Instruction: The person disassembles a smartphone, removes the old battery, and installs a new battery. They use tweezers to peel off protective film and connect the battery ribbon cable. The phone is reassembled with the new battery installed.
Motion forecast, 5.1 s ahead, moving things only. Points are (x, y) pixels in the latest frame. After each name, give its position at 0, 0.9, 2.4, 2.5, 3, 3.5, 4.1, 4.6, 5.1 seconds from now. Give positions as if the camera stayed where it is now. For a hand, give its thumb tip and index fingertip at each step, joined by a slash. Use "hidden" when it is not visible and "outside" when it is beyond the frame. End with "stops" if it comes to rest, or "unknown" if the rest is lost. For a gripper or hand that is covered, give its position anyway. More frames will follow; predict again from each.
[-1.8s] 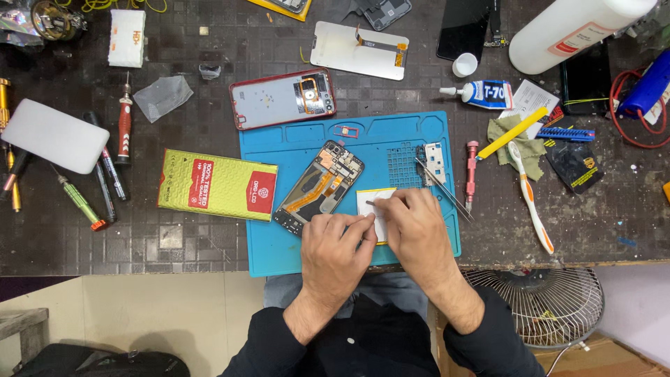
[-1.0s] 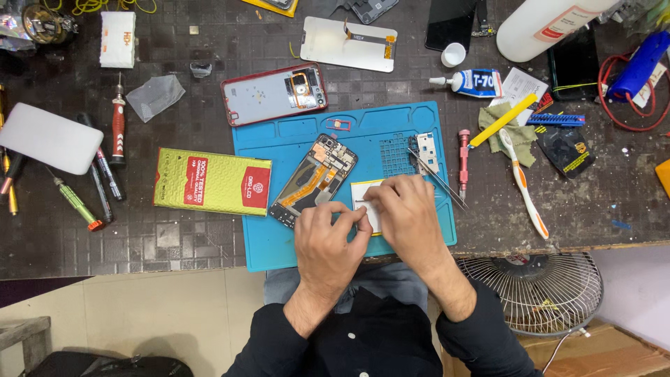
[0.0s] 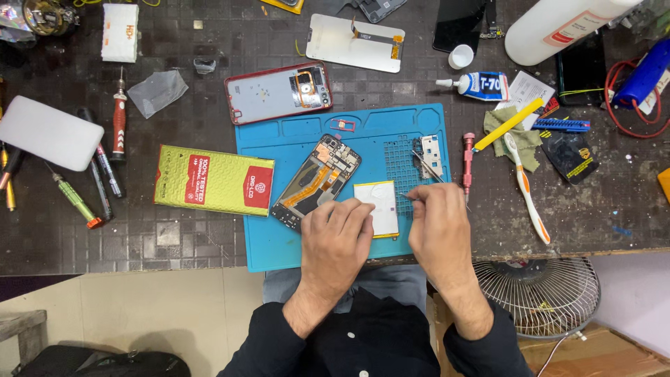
left hand: (369, 221)/(368, 206) (368, 225)/(383, 205) (371, 223)/(380, 206) (371, 225)/(381, 206) (369, 225)/(378, 208) stops
right hand: (417, 203)/(417, 193) (398, 186)/(395, 183) (393, 196)/(393, 188) (395, 193)/(395, 185) (389, 197)/(388, 188) (398, 190)/(398, 184) (392, 191)/(392, 184) (385, 192)/(384, 186) (391, 185)/(390, 180)

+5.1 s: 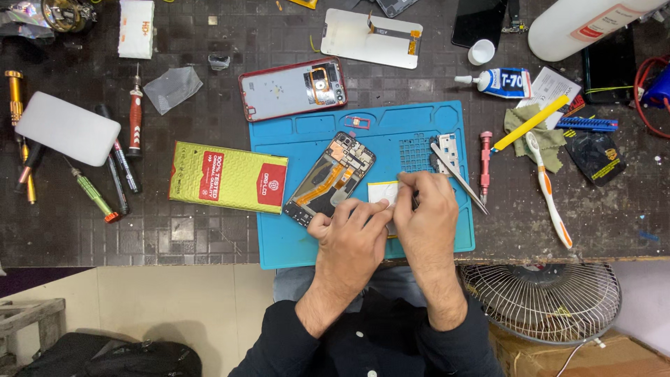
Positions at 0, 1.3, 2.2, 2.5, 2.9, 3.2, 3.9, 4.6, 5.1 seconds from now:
left hand: (382, 223)/(389, 211) (379, 220)/(382, 216) (359, 221)/(366, 208) (353, 221)/(362, 194) (369, 216)/(370, 197) (369, 216)/(370, 198) (373, 221)/(375, 208) (363, 210)/(361, 199) (375, 204)/(371, 202)
right hand: (405, 185)/(404, 179) (408, 214)/(403, 203) (419, 198)/(419, 189) (403, 208)/(402, 195) (391, 214)/(389, 204) (389, 216)/(386, 206) (426, 187)/(429, 181) (403, 215)/(387, 201) (399, 212)/(386, 202)

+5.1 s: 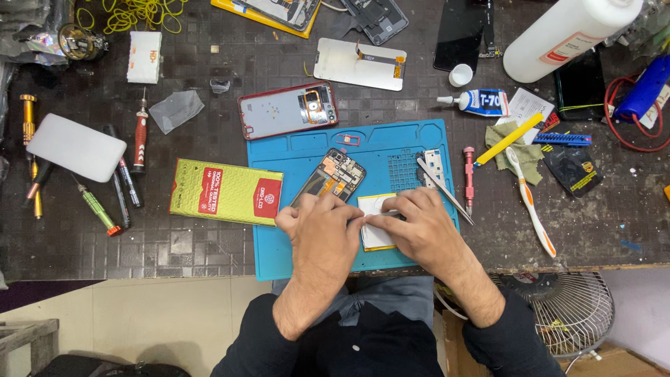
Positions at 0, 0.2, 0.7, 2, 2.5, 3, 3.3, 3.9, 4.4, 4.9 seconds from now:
straight silver tweezers: hidden hidden hidden (414, 221) (413, 228) (409, 229) (408, 238) hidden hidden hidden
left hand: (362, 220)/(358, 218) (361, 225)/(362, 222) (342, 209)/(340, 208) (358, 208)/(364, 199) (357, 211)/(358, 207) (360, 213)/(359, 208) (355, 215)/(358, 205) (356, 217)/(362, 204) (354, 224)/(359, 206) (353, 226)/(359, 210)
right hand: (385, 228)/(372, 218) (390, 228)/(371, 219) (407, 225)/(375, 220) (413, 230)/(383, 224) (406, 240)/(381, 229) (402, 241)/(376, 227) (401, 250)/(373, 231) (393, 280)/(374, 239) (385, 282)/(370, 239) (389, 256)/(386, 237)

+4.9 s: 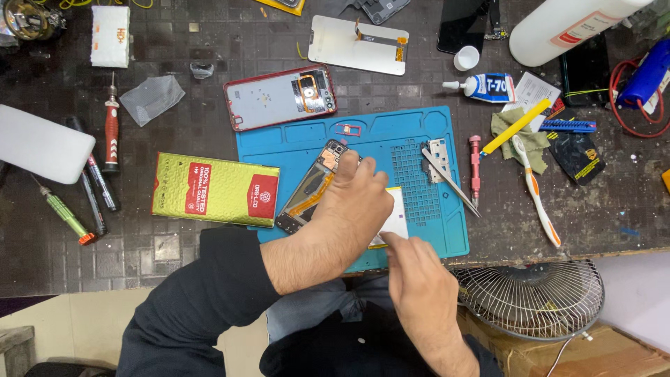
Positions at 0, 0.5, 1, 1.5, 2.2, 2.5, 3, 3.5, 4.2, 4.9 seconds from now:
white phone battery with yellow edges: (386, 217) (384, 216) (382, 217) (383, 216) (385, 217) (384, 217) (385, 217) (388, 213) (399, 234) (403, 214)
opened phone chassis with orange ribbon cables: (314, 186) (314, 186) (314, 186) (314, 186) (314, 186) (314, 186) (314, 186) (314, 186) (314, 186) (337, 194)
straight silver tweezers: hidden hidden (433, 223) (432, 228) (431, 232) (430, 233) (461, 203) (458, 203) (460, 208) (460, 208)
left hand: (351, 225)/(358, 207) (366, 195)/(359, 207) (346, 206)/(365, 211) (354, 201)/(365, 212) (355, 201)/(365, 213) (356, 204)/(366, 213) (364, 235)/(357, 213) (381, 246)/(382, 209) (385, 223)/(392, 203) (350, 216)/(304, 167)
right hand: (391, 256)/(388, 236) (398, 236)/(381, 218) (392, 233)/(380, 217) (391, 236)/(378, 220) (391, 240)/(378, 225) (392, 243)/(379, 228) (452, 204)/(446, 192) (450, 212)/(449, 202) (415, 225)/(407, 220) (415, 218)/(415, 202)

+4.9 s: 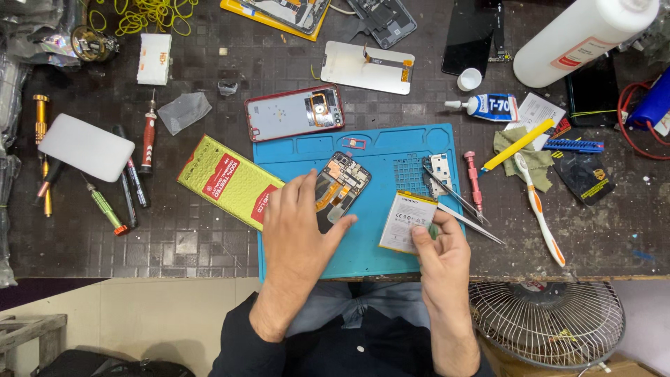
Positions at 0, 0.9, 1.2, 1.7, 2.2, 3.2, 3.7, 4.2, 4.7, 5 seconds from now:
white phone battery with yellow edges: (407, 223) (409, 222) (410, 221) (410, 222) (410, 222) (396, 227) (356, 219) (349, 212) (343, 211) (344, 210)
opened phone chassis with orange ribbon cables: (330, 193) (339, 190) (339, 190) (343, 190) (337, 185) (335, 200) stops
left hand: (352, 220)/(311, 172) (344, 219)/(315, 177) (346, 221)/(319, 173) (342, 175)/(354, 163) (281, 154)/(348, 153) (294, 159)/(353, 154) (297, 163)/(353, 156) (295, 162)/(352, 153) (312, 176)/(350, 156) (326, 194)/(355, 158)
right hand: (418, 228)/(420, 212) (419, 227)/(422, 212) (421, 227)/(424, 210) (422, 226)/(424, 210) (422, 226)/(424, 210) (411, 230)/(421, 206) (356, 219)/(373, 194) (334, 230)/(368, 194) (330, 230)/(364, 189) (329, 231)/(364, 189)

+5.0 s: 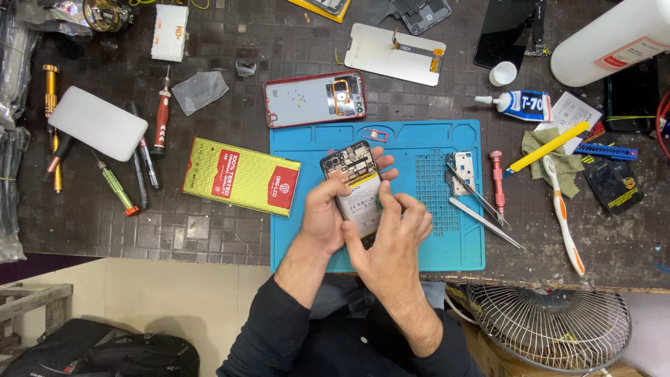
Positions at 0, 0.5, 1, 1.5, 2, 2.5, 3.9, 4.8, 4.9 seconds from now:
white phone battery with yellow edges: (363, 204) (365, 206) (366, 205) (374, 202) (378, 213) (374, 202) (384, 218) stops
opened phone chassis with orange ribbon cables: (359, 194) (362, 194) (363, 194) (374, 190) (380, 200) (373, 192) (387, 206) stops
left hand: (347, 187)/(378, 151) (357, 179)/(381, 155) (358, 176)/(381, 155) (377, 183)/(387, 163) (385, 194)/(394, 179) (377, 181)/(387, 162) (392, 203)/(400, 186) (392, 201)/(398, 178) (390, 196)/(393, 179)
right hand: (346, 225)/(386, 185) (350, 230)/(390, 187) (346, 231)/(387, 188) (359, 227)/(400, 186) (410, 183)/(407, 169) (401, 199)/(428, 167) (415, 190)/(414, 186) (414, 188)/(415, 185) (417, 194)/(428, 177)

